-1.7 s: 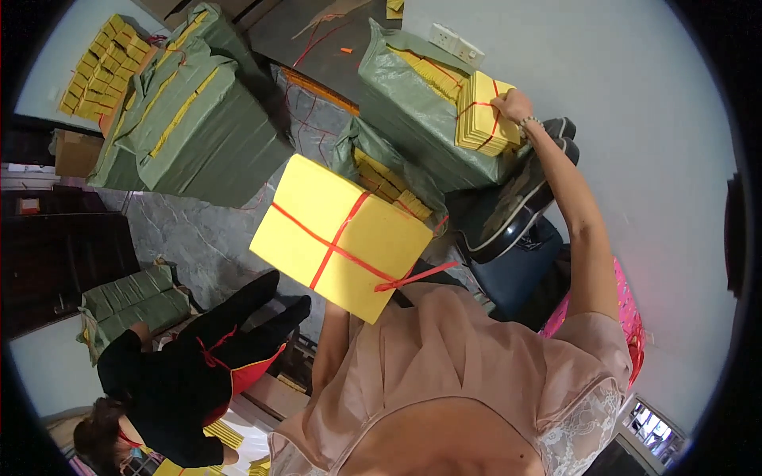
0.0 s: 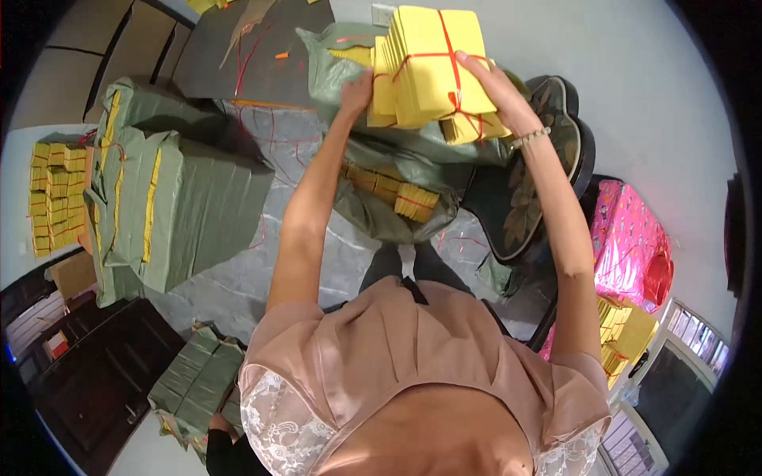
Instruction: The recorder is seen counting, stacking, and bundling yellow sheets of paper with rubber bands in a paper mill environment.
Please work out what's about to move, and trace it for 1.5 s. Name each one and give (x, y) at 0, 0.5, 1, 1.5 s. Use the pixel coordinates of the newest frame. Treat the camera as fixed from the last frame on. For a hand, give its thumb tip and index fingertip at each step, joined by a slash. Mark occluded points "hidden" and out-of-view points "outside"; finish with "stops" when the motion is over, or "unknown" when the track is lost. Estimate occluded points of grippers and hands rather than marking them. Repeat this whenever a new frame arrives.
yellow paper bundle tied with red ribbon: (438, 64) (429, 69) (340, 168) (362, 213)
yellow paper bundle tied with red ribbon: (385, 86) (408, 91) stops
left hand: (370, 68)/(377, 76) (400, 56)/(402, 53) (312, 200)/(322, 178) (336, 229)/(355, 212)
right hand: (461, 59)/(460, 64) (442, 57)/(446, 58) (351, 197)/(393, 143) (375, 222)/(387, 197)

